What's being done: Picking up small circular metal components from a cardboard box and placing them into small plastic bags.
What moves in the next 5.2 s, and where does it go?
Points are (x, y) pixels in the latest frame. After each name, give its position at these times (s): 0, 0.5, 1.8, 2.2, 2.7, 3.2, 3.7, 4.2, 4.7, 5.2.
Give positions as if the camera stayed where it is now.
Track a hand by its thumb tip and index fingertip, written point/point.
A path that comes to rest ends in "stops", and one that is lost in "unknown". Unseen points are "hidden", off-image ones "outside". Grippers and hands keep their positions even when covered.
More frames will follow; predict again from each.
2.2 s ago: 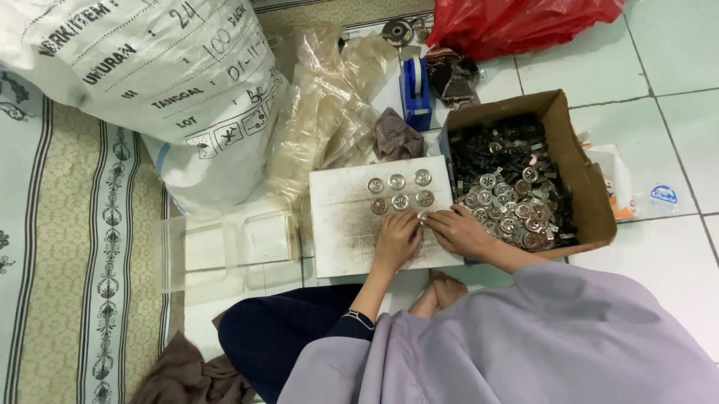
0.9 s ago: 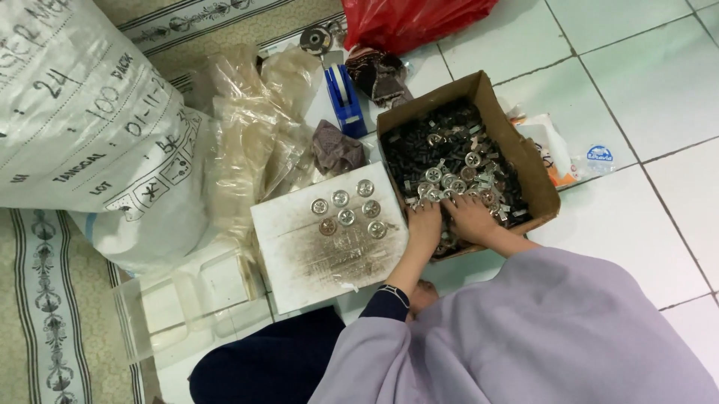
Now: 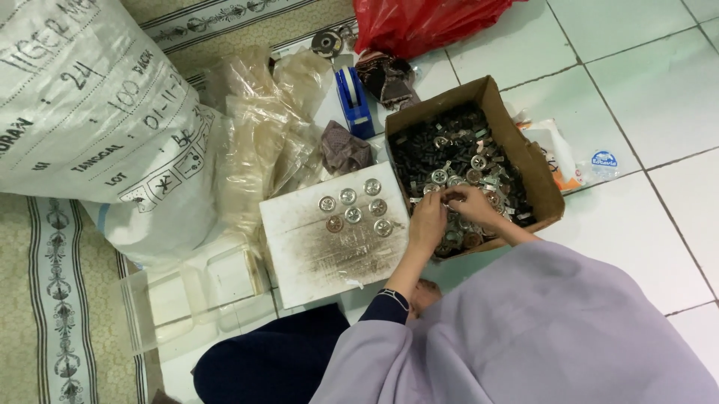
round silver metal component: (445, 198) (404, 202) (367, 235) (365, 235) (358, 229) stops
round silver metal component: hidden hidden hidden hidden hidden hidden hidden (447, 194) (383, 201) (343, 240)
left hand: (441, 207)/(441, 196) (397, 210)/(400, 201) (371, 246)/(364, 236) (370, 246)/(363, 236) (428, 201)/(423, 186) (446, 217)/(434, 193) (436, 214)/(435, 198) (437, 193)/(441, 187) (379, 200)/(375, 193) (337, 248)/(333, 242)
right hand: (450, 203)/(443, 193) (415, 206)/(411, 200) (384, 245)/(372, 234) (387, 245)/(372, 234) (436, 196)/(435, 175) (455, 217)/(453, 192) (459, 211)/(456, 192) (443, 198)/(438, 187) (389, 201)/(387, 195) (355, 245)/(352, 235)

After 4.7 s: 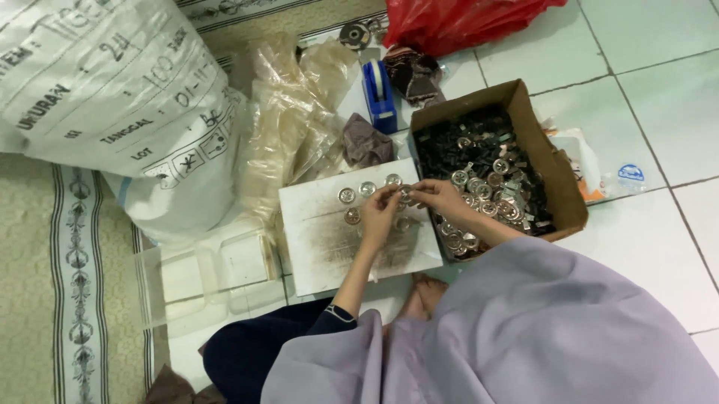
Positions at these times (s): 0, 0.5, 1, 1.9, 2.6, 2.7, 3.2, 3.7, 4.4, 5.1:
round silver metal component: (404, 195) (360, 231) (367, 234) hidden (356, 227) stops
round silver metal component: hidden hidden hidden hidden hidden hidden hidden hidden (468, 198) (413, 207)
left hand: (401, 194)/(398, 187) (354, 237)/(351, 232) (369, 240)/(362, 232) (367, 235)/(362, 217) (462, 208)/(460, 185) (476, 210)/(476, 186) (461, 228)/(460, 206) (466, 209)/(467, 199) (463, 204)/(469, 192) (411, 208)/(408, 207)
right hand: (411, 196)/(409, 191) (371, 237)/(369, 227) (388, 249)/(376, 230) (387, 254)/(376, 223) (463, 198)/(478, 175) (476, 210)/(483, 181) (474, 230)/(473, 198) (473, 222)/(470, 196) (469, 202)/(468, 194) (418, 211)/(417, 208)

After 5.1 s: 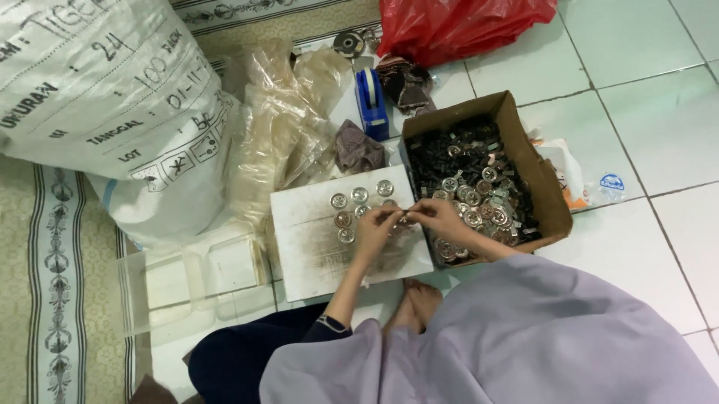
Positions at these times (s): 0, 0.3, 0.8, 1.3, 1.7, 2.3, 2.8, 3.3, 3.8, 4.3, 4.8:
small clear plastic bag: hidden hidden hidden hidden hidden hidden (256, 195) (252, 181) (242, 189) (276, 223) (298, 245)
round silver metal component: (404, 212) (338, 241) (317, 237) stops
left hand: (403, 214)/(399, 212) (339, 247)/(339, 240) (330, 251)/(322, 240) (299, 234)/(293, 226) (267, 216)/(250, 206) (281, 213)/(270, 204) (269, 207)/(242, 195) (234, 198)/(229, 195) (220, 193)/(221, 191) (271, 238)/(260, 227) (253, 248)/(248, 241)
right hand: (409, 216)/(409, 213) (353, 244)/(350, 240) (340, 241)/(331, 237) (307, 227)/(303, 218) (277, 213)/(275, 197) (283, 215)/(277, 194) (280, 217)/(265, 195) (285, 223)/(270, 197) (273, 207)/(268, 179) (306, 220)/(304, 220) (335, 230)/(336, 232)

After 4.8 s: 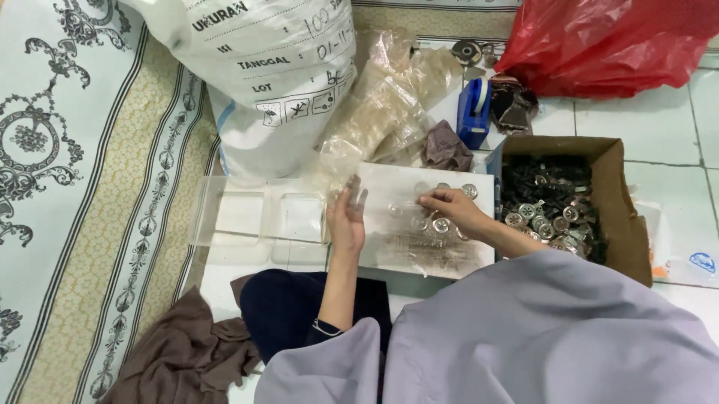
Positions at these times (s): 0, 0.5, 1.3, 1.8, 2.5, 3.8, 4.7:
small clear plastic bag: (384, 202) (387, 197) (385, 214) (381, 209) (370, 210) (396, 203) (406, 200)
round silver metal component: (395, 209) (395, 209) (395, 209) (395, 209) (403, 215) (434, 186) (430, 175)
left hand: (347, 189)/(344, 181) (340, 187)/(338, 186) (411, 221)/(395, 207) (373, 211)/(375, 208) (378, 226)/(379, 223) (401, 185)/(396, 183) (417, 186)/(416, 184)
right hand: (421, 201)/(419, 204) (428, 197)/(431, 203) (407, 201)/(410, 207) (410, 203)/(404, 201) (404, 224)/(407, 209) (430, 194)/(434, 188) (423, 186)/(436, 183)

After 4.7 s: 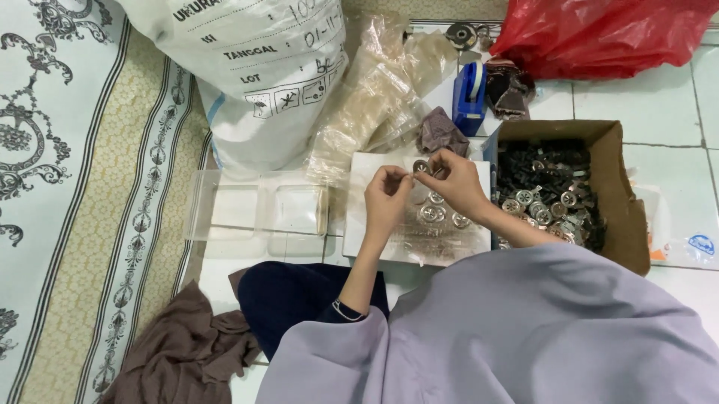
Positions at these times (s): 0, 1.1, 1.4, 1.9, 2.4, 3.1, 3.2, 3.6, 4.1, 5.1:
small clear plastic bag: (398, 193) (404, 195) (407, 193) (389, 195) (391, 196) (361, 196) (373, 195) (405, 189) (385, 202) (383, 189)
round silver metal component: (421, 167) (376, 205) (376, 204) (373, 205) (375, 207) hidden hidden hidden (370, 215) hidden
round silver metal component: (416, 178) (416, 178) (416, 178) hidden hidden (415, 184) (413, 183) (435, 189) (438, 182) hidden
left hand: (409, 178)/(408, 176) (442, 195)/(439, 191) (450, 193)/(448, 191) (427, 185)/(425, 182) (429, 186)/(426, 182) (359, 170)/(359, 168) (379, 174)/(377, 170) (409, 182)/(407, 179) (428, 192)/(424, 187) (387, 173)/(384, 171)
right hand: (416, 177)/(429, 174) (427, 210)/(423, 201) (424, 204)/(424, 200) (441, 164)/(446, 167) (433, 185)/(442, 181) (419, 191)/(410, 175) (417, 193)/(410, 180) (433, 198)/(436, 187) (432, 188)/(442, 191) (444, 208)/(434, 184)

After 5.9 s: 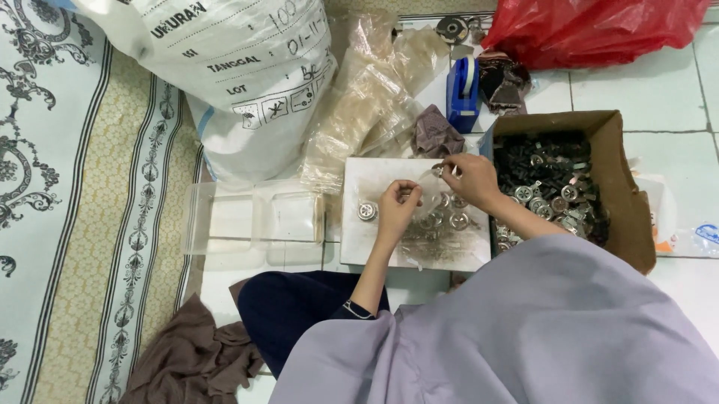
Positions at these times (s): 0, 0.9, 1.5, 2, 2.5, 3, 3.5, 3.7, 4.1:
small clear plastic bag: (389, 199) (356, 188) (398, 201) (390, 201) (384, 203) (354, 196) (367, 208) (376, 204) (378, 200)
round silver metal component: (427, 221) (427, 221) (427, 221) (427, 221) (427, 221) (422, 218) (437, 195) (455, 175) hidden
round silver metal component: (442, 200) (439, 201) (441, 187) (443, 175) (416, 171) hidden hidden hidden hidden
left hand: (419, 189)/(417, 187) (342, 180)/(339, 181) (423, 186)/(420, 183) (416, 183)/(415, 180) (413, 179)/(411, 177) (329, 185)/(325, 186) (413, 184)/(411, 181) (419, 181)/(417, 179) (419, 181)/(418, 177)
right hand: (448, 169)/(445, 166) (450, 206)/(439, 190) (447, 208)/(449, 193) (447, 177)/(450, 166) (423, 174)/(420, 165) (436, 233)/(424, 214) (443, 196)/(440, 191) (464, 169)/(455, 168) (431, 181)/(427, 181)

